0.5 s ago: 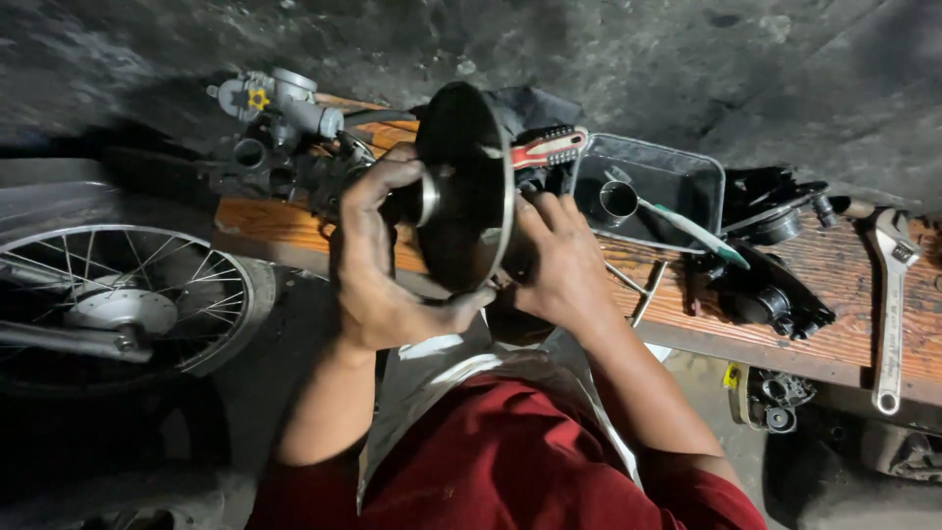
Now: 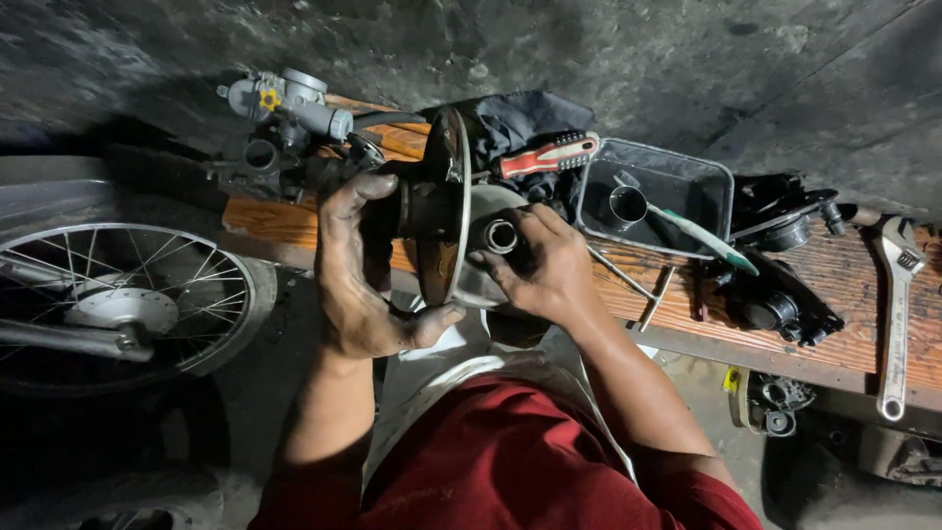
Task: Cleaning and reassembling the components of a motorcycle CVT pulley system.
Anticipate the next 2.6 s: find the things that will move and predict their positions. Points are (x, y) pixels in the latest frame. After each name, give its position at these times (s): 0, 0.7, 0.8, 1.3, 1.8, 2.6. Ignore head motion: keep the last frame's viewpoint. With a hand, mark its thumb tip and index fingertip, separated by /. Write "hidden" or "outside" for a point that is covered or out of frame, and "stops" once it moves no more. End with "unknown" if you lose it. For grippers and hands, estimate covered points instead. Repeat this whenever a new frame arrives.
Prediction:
dark metal pulley half with short hub: (439, 209) (492, 256) (495, 255) (485, 238) (496, 239) (496, 239)
silver pulley half with long shaft: (493, 244) (657, 264) (665, 266) (653, 262) (656, 240) (644, 217)
left hand: (452, 313)/(386, 182) (494, 335)/(498, 233) (501, 326)/(510, 231) (500, 302)/(499, 214) (581, 306)/(567, 194) (632, 240)/(609, 195)
right hand: (489, 257)/(510, 239) (692, 277)/(715, 243) (704, 281)/(726, 246) (688, 271)/(712, 239) (686, 259)/(710, 216) (663, 244)/(692, 206)

